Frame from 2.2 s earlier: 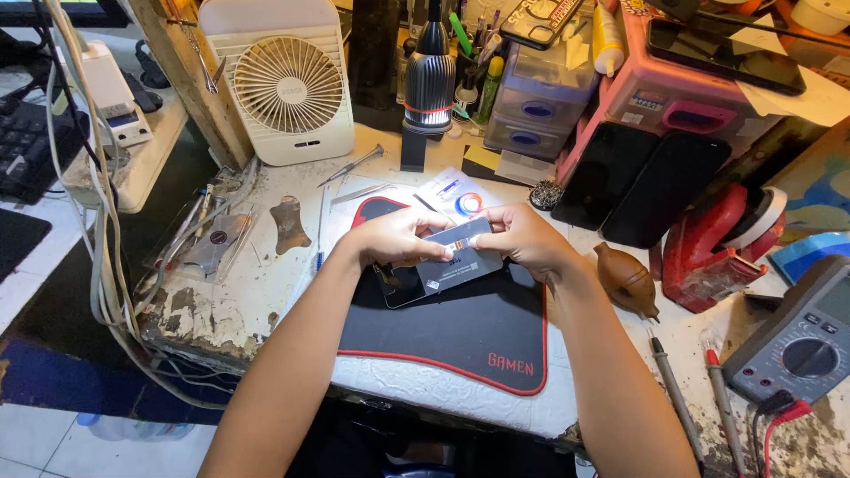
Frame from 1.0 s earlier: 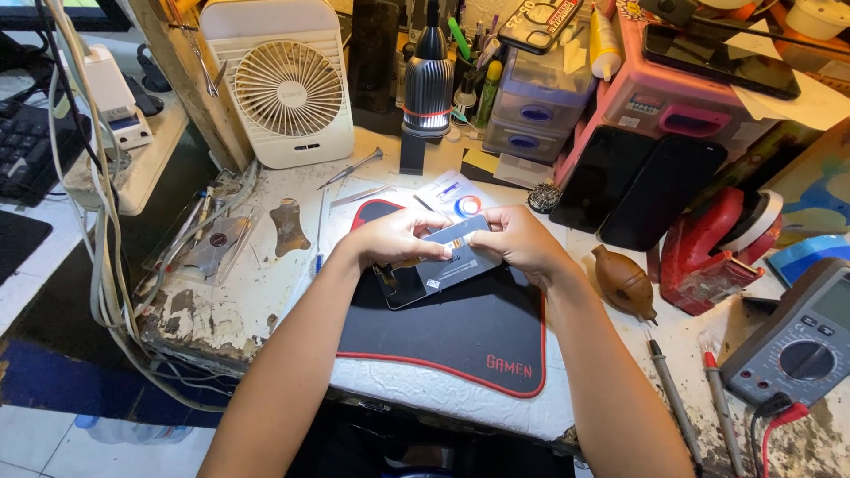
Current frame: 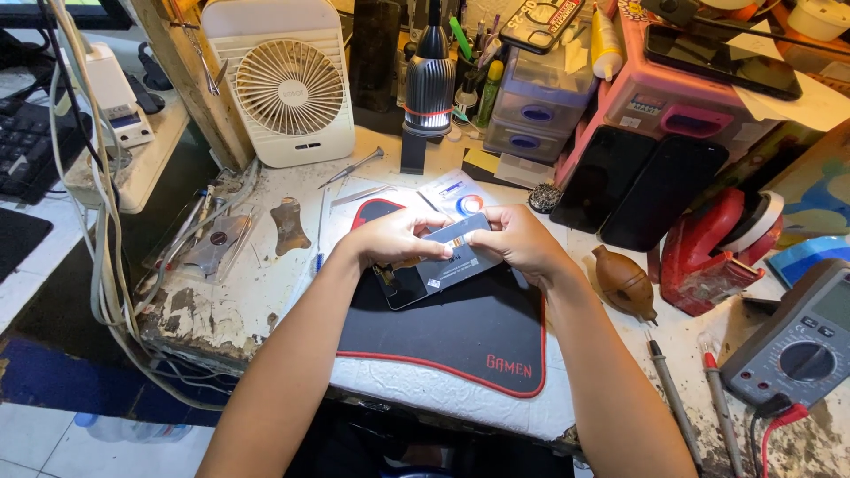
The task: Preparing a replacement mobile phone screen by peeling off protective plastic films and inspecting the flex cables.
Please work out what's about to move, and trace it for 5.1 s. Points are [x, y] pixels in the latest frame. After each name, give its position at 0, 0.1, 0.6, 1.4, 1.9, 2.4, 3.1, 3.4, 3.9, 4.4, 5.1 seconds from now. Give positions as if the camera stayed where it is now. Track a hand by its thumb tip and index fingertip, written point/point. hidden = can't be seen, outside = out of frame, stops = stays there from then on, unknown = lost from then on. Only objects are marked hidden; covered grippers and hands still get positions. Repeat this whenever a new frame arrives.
replacement phone screen with orange flex cable: [454, 256] [454, 256] [445, 211] [455, 206] [460, 204] [463, 201] [451, 185] [408, 159] [410, 160] [438, 172] [413, 172]
phone body with white printed label: [449, 212] [449, 213] [428, 258] [435, 267] [439, 268] [446, 271] [446, 237] [455, 218] [466, 215] [466, 219] [465, 226]
left hand: [456, 254]/[465, 243] [456, 254]/[465, 243] [452, 214]/[455, 201] [455, 215]/[459, 208] [460, 218]/[463, 210] [469, 214]/[468, 206] [444, 185]/[451, 178] [414, 178]/[400, 132] [427, 192]/[426, 187] [452, 196]/[458, 190] [455, 189]/[454, 180]
right hand: [468, 242]/[460, 236] [468, 241]/[460, 236] [464, 202]/[473, 185] [476, 194]/[477, 201] [477, 203]/[484, 214] [478, 205]/[485, 209] [485, 191]/[478, 201] [460, 209]/[462, 205] [447, 215]/[442, 210] [441, 221]/[451, 223] [459, 210]/[456, 207]

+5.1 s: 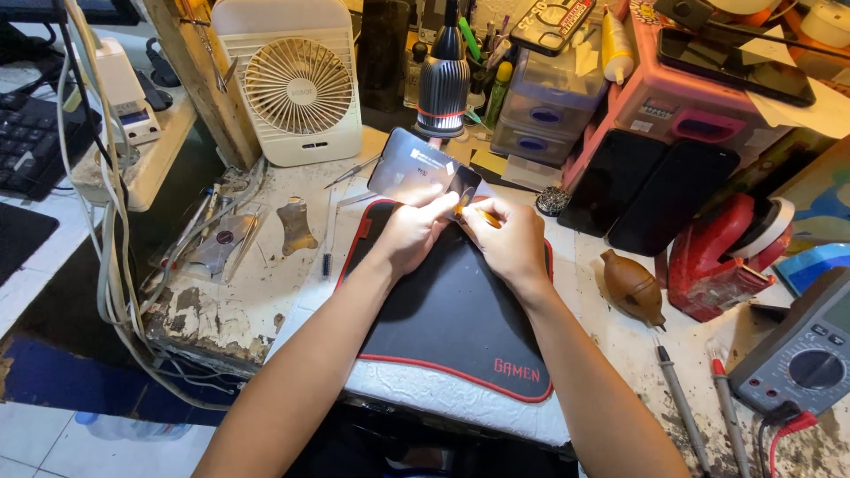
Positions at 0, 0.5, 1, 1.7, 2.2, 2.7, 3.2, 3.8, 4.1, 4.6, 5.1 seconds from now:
replacement phone screen with orange flex cable: [422, 174] [420, 179] [417, 176] [415, 175] [421, 177] [437, 187] [436, 184] [432, 180] stops
left hand: [465, 192]/[464, 183] [463, 173]/[468, 166] [460, 177]/[467, 183] [452, 178]/[459, 183] [472, 178]/[475, 185] [474, 188]/[480, 207] [489, 176]/[493, 182] [479, 185]/[483, 185] [480, 183]/[482, 181] [470, 203]/[474, 199] [466, 199]/[471, 198]

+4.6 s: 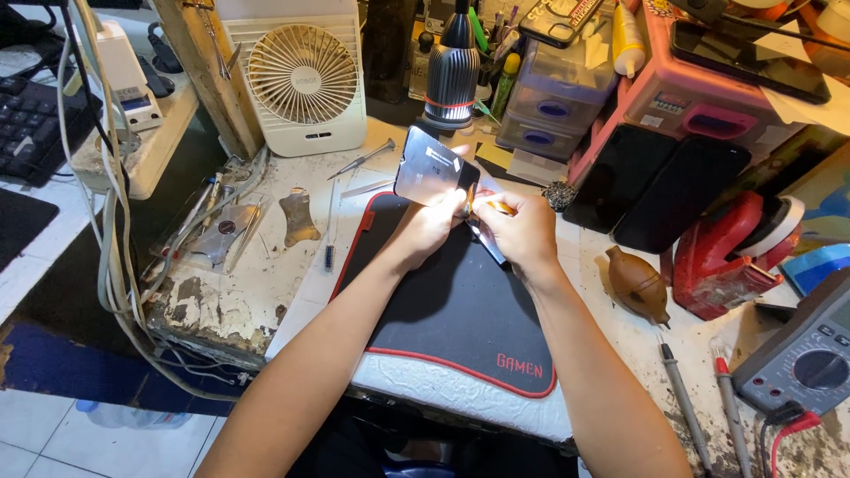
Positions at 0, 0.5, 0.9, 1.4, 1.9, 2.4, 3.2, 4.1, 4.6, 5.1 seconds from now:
replacement phone screen with orange flex cable: [436, 170] [433, 169] [433, 169] [435, 172] [443, 173] [446, 177] [447, 176] [439, 181] [442, 183] [440, 188]
flat curved metal pry tool: [299, 216] [299, 216] [299, 216] [299, 216] [299, 216] [299, 216] [323, 207] [475, 212] stops
left hand: [474, 196]/[478, 192] [471, 192]/[476, 191] [473, 171]/[472, 174] [478, 188]/[457, 189] [438, 175]/[380, 96] [278, 185]/[279, 182] [314, 227]/[293, 216] [468, 223]/[476, 241] [473, 221]/[478, 238] [474, 215]/[481, 235]
right hand: [479, 208]/[480, 202] [476, 207]/[478, 202] [477, 206]/[479, 201] [483, 210]/[483, 206] [487, 208]/[491, 209] [487, 212]/[492, 209] [488, 210]/[493, 206] [498, 218]/[502, 210] stops

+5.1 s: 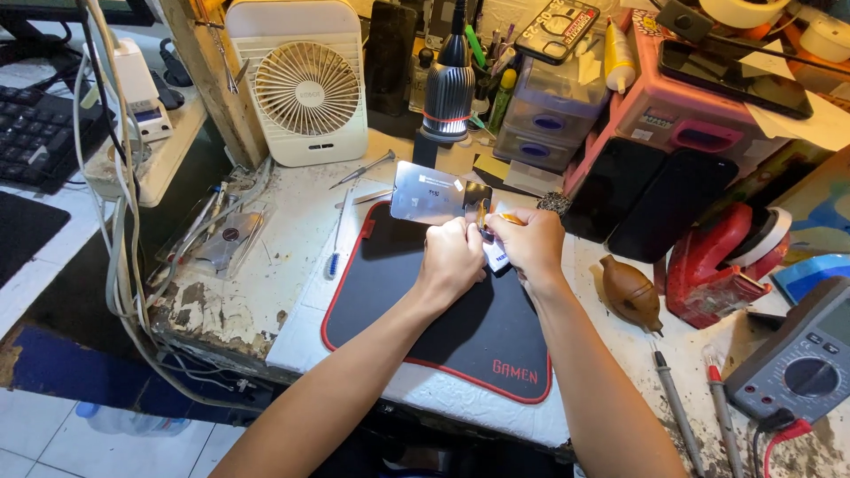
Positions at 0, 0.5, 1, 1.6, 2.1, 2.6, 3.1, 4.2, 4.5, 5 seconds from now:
replacement phone screen with orange flex cable: [438, 198] [436, 203] [438, 202] [436, 204] [433, 210] [433, 206] [432, 205] [431, 205] [432, 206] [427, 211]
left hand: [471, 224]/[478, 244] [471, 224]/[479, 241] [473, 231]/[482, 253] [473, 236]/[484, 261] [473, 231]/[482, 254] [472, 229]/[485, 254] [467, 231]/[484, 259] [468, 229]/[481, 256] [469, 234]/[480, 263] [468, 232]/[484, 265]

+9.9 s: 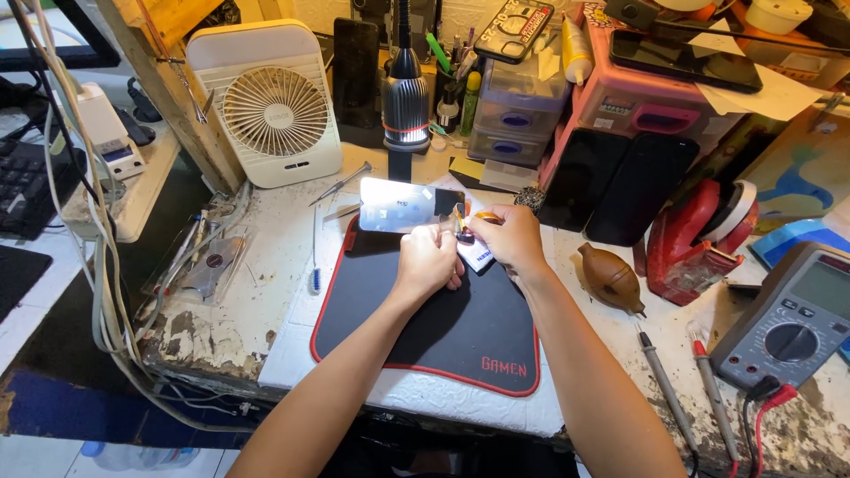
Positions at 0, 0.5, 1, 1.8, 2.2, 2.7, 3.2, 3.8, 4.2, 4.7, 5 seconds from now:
replacement phone screen with orange flex cable: [410, 208] [415, 196] [415, 201] [408, 194] [407, 203] [422, 226] [420, 224] [404, 213] [399, 210] [393, 206] [394, 206]
phone body with white printed label: [473, 251] [475, 245] [473, 244] [471, 247] [466, 249] [453, 243] [454, 240] [467, 252] [468, 249] stops
flat curved metal pry tool: [448, 226] [423, 211] [299, 219] [273, 258] stops
left hand: [450, 239]/[466, 270] [422, 228]/[432, 257] [297, 234]/[294, 244] [448, 250]/[423, 260] [438, 208]/[446, 224] [447, 216]/[454, 235] [449, 222]/[431, 226] [440, 214]/[452, 213] [430, 215]/[442, 220] [420, 208]/[434, 212] [422, 207]/[436, 211]
right hand: [474, 228]/[475, 222] [477, 224]/[476, 217] [475, 224]/[475, 218] [466, 217]/[468, 213] [451, 222]/[460, 217] [452, 222]/[456, 213] [457, 223]/[454, 216] [450, 227]/[454, 219] [459, 225]/[458, 220] [452, 221]/[451, 217] [463, 217]/[461, 215]

